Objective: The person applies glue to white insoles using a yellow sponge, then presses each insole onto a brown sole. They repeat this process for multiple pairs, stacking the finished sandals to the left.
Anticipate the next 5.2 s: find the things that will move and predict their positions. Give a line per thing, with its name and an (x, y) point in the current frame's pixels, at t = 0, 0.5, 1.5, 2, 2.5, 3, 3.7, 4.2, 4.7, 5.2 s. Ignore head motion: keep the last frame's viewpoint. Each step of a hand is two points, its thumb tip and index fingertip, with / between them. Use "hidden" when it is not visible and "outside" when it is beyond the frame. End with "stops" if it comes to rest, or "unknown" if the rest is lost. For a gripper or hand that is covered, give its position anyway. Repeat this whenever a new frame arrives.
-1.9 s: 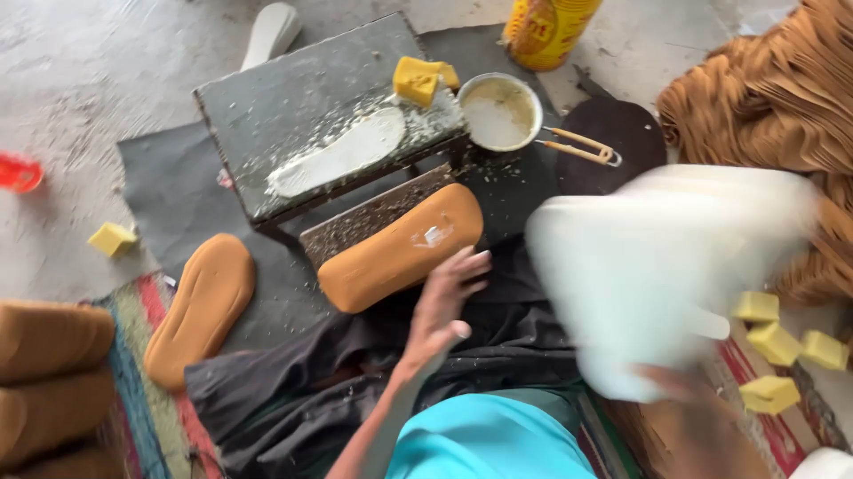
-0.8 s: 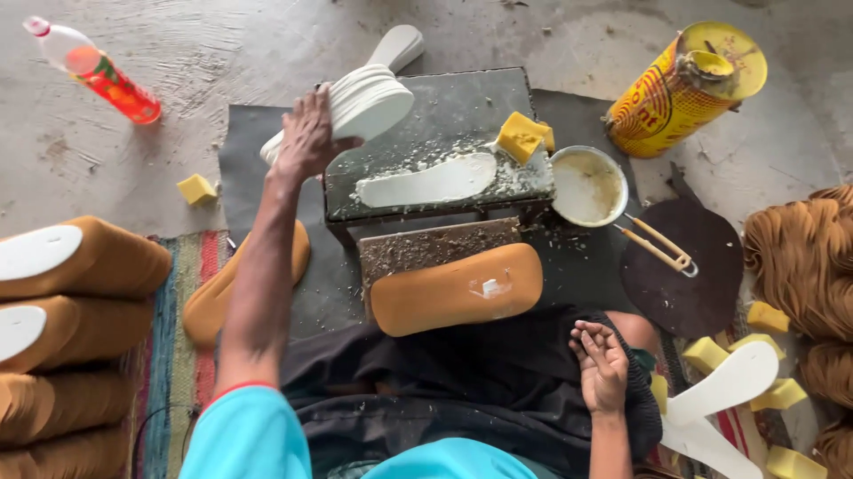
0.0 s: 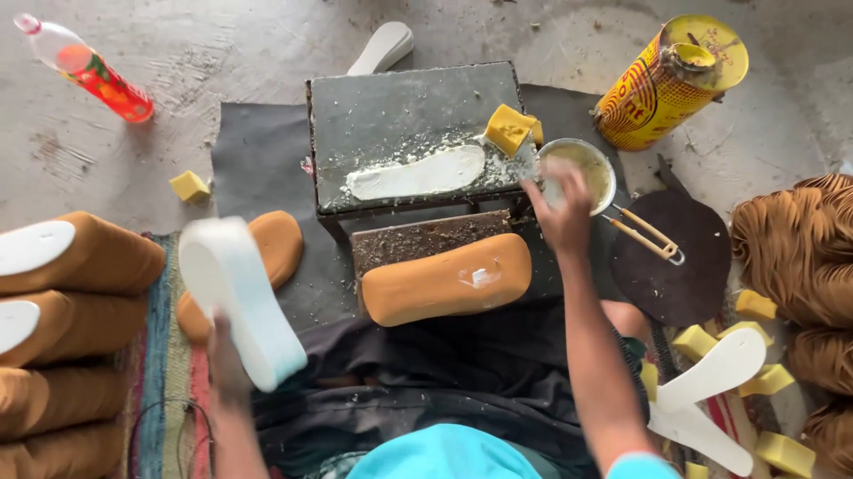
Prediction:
stack of white insoles: (244, 303) (240, 316) (437, 159) (447, 163) (436, 165) (440, 155) (447, 133) (419, 142) stops
yellow glue sponge: (508, 129) (392, 144) (604, 273) (597, 271) (595, 267) (597, 266) (580, 163) (607, 147) (508, 118) (520, 117)
white insole: hidden hidden hidden hidden hidden (449, 145) (459, 109) (418, 115) stops
left hand: (228, 306)/(243, 285) (215, 329)/(247, 301) (430, 180)/(422, 125) (430, 173)/(428, 120) (426, 155)/(416, 160) (378, 201)/(374, 134) (356, 184)/(366, 172) (355, 168)/(363, 164) (347, 183)/(372, 173) (340, 185)/(363, 173)
right hand: (532, 186)/(547, 179) (412, 163)/(409, 134) (621, 301)/(614, 276) (609, 289)/(608, 264) (606, 285)/(603, 261) (613, 283)/(605, 265) (581, 178)/(571, 163) (615, 168)/(617, 144) (520, 142)/(525, 112) (510, 142)/(495, 117)

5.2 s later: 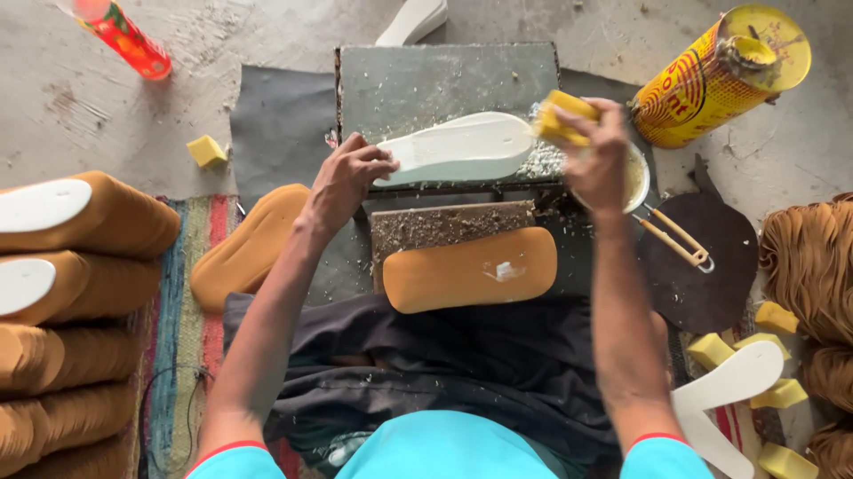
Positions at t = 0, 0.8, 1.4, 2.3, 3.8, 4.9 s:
yellow glue sponge: (566, 120) (404, 132) (483, 142) (518, 133) stops
white insole: (453, 142) (453, 142) (453, 142) (441, 221) (482, 269) (496, 271)
left hand: (372, 176)/(396, 166) (502, 128)/(544, 92) (390, 175)/(396, 156) (314, 249)/(314, 233) (411, 272)/(393, 250) (276, 250)/(275, 248)
right hand: (549, 144)/(537, 117) (419, 174)/(425, 159) (497, 169)/(502, 167) (512, 183)/(533, 148) (544, 267)/(533, 259) (467, 380)/(468, 379)

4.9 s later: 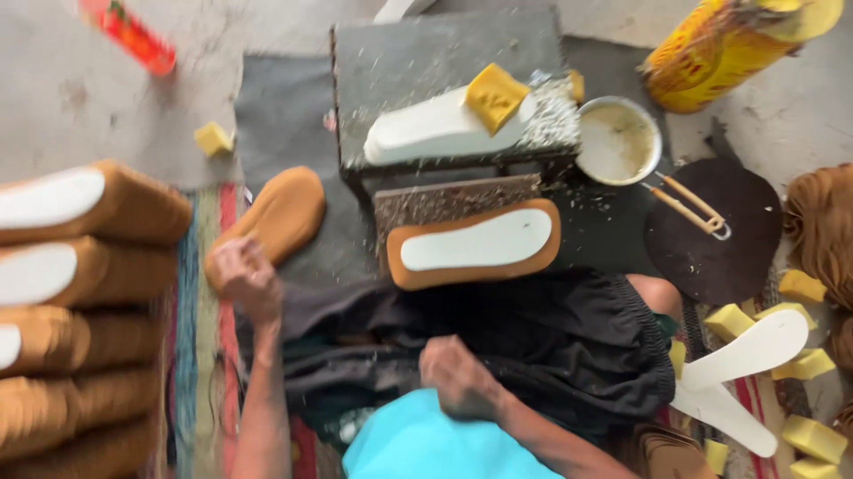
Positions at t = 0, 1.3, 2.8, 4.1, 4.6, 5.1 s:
yellow glue sponge: (496, 97) (496, 97) (496, 97) (562, 101) (508, 86) (440, 114)
brown sole: (272, 224) (409, 295) (462, 248) stops
left hand: (264, 242)/(264, 240) (379, 312)/(390, 287) (372, 207)/(363, 188) (361, 158)/(375, 144) (372, 163)/(379, 152) (437, 95)/(434, 89)
right hand: (460, 355)/(461, 354) (456, 296)/(468, 262) (543, 172)/(565, 177) (553, 130)/(564, 98) (484, 122)/(487, 105) (459, 125)/(464, 98)

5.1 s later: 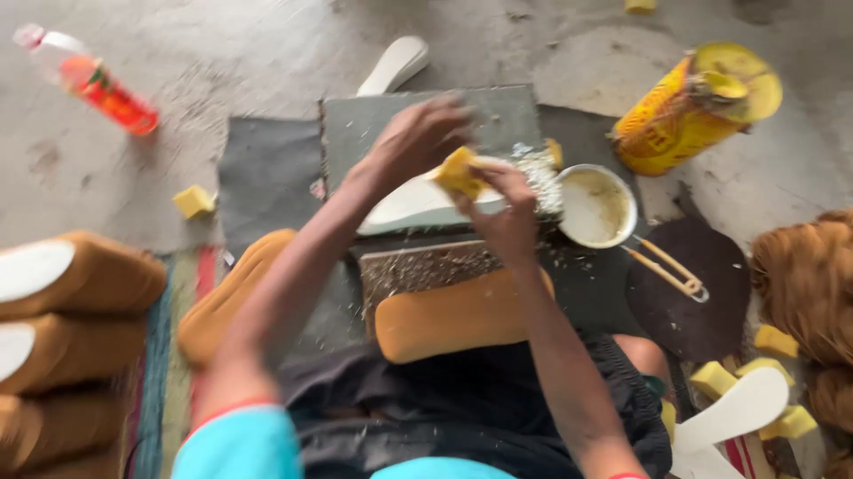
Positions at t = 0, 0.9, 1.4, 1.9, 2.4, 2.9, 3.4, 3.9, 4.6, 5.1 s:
yellow glue sponge: (458, 173) (581, 187) (498, 174) (519, 168) stops
white insole: (418, 197) (418, 197) (418, 197) (386, 212) (431, 316) (469, 303) (475, 303) (474, 310) stops
brown sole: (233, 293) (233, 293) (233, 293) (233, 293) (233, 293) (233, 293) (233, 293) (233, 293) (233, 293) (276, 259)
left hand: (453, 148)/(451, 142) (383, 224)/(390, 206) (386, 219)/(384, 209) (303, 247)/(305, 236) (329, 340)/(328, 324) (395, 304)/(374, 273) (401, 305)/(384, 283) (405, 314)/(386, 290) (351, 283)/(353, 271) (271, 243)/(270, 235)
right hand: (474, 181)/(482, 156) (566, 211)/(557, 186) (512, 193)/(497, 168) (505, 204)/(518, 172) (509, 297)/(524, 262) (538, 284)/(553, 266) (539, 288)/(556, 281) (539, 337)/(495, 292) (542, 351)/(529, 340) (469, 423)/(461, 422)

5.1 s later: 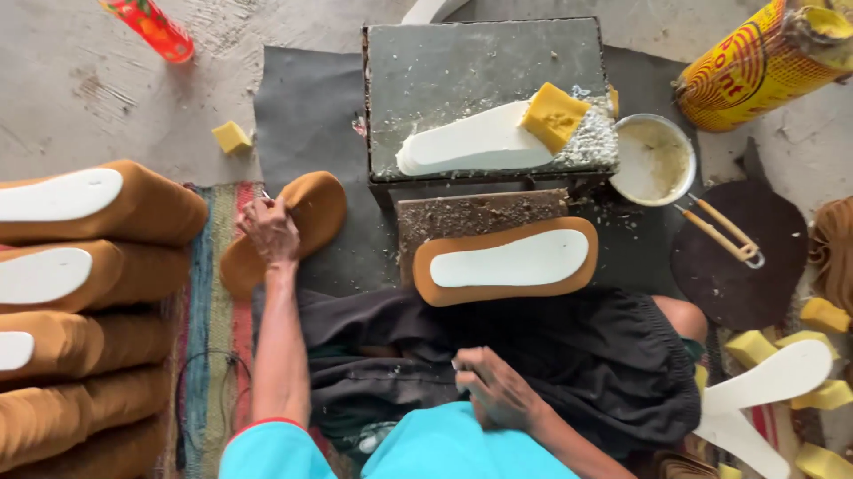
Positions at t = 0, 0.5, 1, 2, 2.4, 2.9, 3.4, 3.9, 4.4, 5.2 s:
yellow glue sponge: (553, 117) (553, 117) (553, 117) (611, 121) (620, 156) (451, 116) (432, 110) (473, 124) (472, 134) (541, 131)
white insole: (473, 134) (473, 134) (473, 134) (473, 134) (473, 134) (473, 134) (473, 134) (473, 134) (473, 134) (413, 191)
brown sole: (288, 229) (447, 331) (490, 259) (489, 252) stops
left hand: (282, 213)/(281, 205) (400, 345)/(430, 309) (413, 265)/(404, 249) (399, 184)/(392, 157) (394, 169)/(386, 149) (391, 168)/(398, 152) (387, 166)/(395, 160) (502, 103)/(545, 65) (388, 177)/(407, 152) (326, 204)/(328, 186)
right hand: (482, 386)/(475, 384) (493, 333)/(498, 301) (551, 246)/(558, 242) (593, 150)/(601, 125) (622, 175)/(619, 158) (485, 141)/(456, 118) (483, 118)/(450, 108) (446, 153)/(454, 122) (464, 177)/(469, 141) (520, 171)/(544, 128)

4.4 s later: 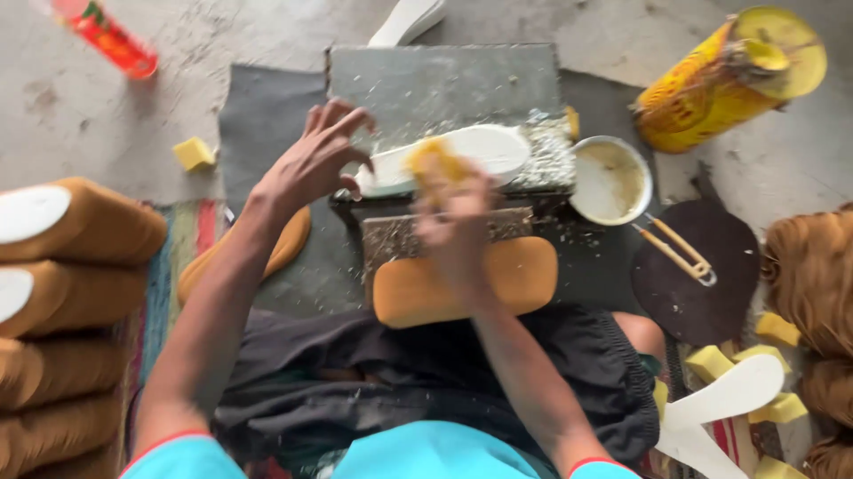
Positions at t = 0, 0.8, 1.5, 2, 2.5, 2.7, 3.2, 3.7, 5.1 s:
yellow glue sponge: (436, 162) (508, 159) stops
white insole: (450, 153) (377, 232) (456, 304) (452, 286) (452, 287) (455, 288) (455, 287) (472, 288) hidden
brown sole: (273, 242) (273, 242) (273, 242) (273, 242) (273, 242) (273, 242) (273, 242) (273, 242) (470, 289)
left hand: (357, 197)/(376, 171) (283, 233)/(284, 215) (373, 314)/(357, 287) (379, 294)/(362, 271) (382, 293)/(364, 272) (384, 297)/(366, 275) (387, 294)/(368, 274) (262, 238)/(254, 232) (392, 299)/(386, 275)
right hand: (433, 200)/(437, 165) (489, 196)/(512, 154) (521, 291)/(542, 270) (517, 262)/(541, 243) (517, 293)/(497, 270) (512, 313)/(476, 275) (508, 314)/(475, 275) (441, 408)/(440, 413) (536, 261)/(544, 250)

